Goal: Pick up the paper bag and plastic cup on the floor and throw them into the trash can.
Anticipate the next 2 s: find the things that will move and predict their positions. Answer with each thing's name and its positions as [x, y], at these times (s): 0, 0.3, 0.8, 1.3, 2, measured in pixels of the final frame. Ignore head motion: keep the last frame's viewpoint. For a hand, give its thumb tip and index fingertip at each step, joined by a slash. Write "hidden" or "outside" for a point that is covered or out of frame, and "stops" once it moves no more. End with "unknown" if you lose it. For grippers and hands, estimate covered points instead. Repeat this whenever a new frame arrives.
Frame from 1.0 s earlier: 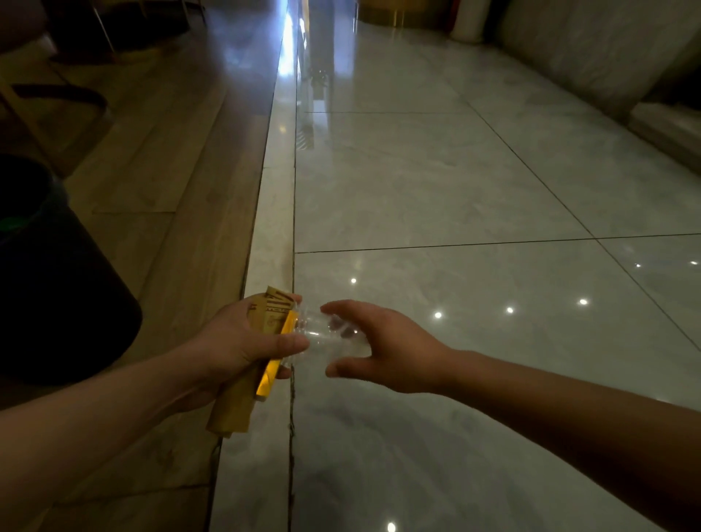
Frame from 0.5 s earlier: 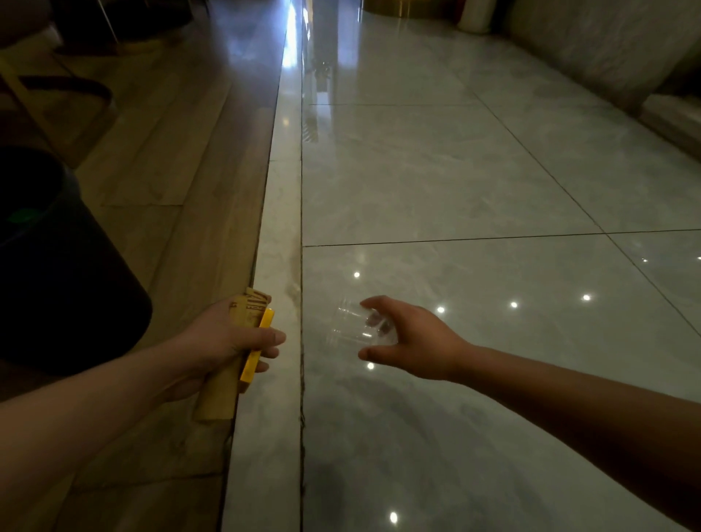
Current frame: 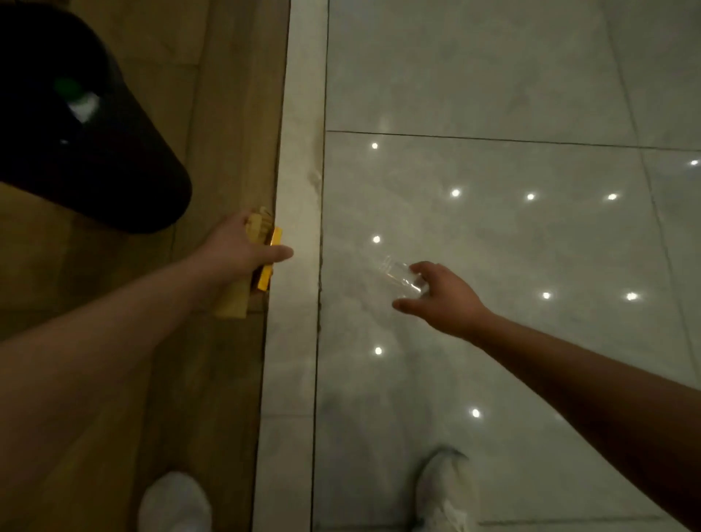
brown paper bag with yellow wrapper: [250, 264] [71, 463] hidden hidden hidden
clear plastic cup: [403, 279] [510, 376] hidden hidden hidden
left hand: [294, 251]/[262, 216] [189, 402]/[137, 344] unknown
right hand: [392, 304]/[410, 268] [506, 434]/[519, 339] unknown

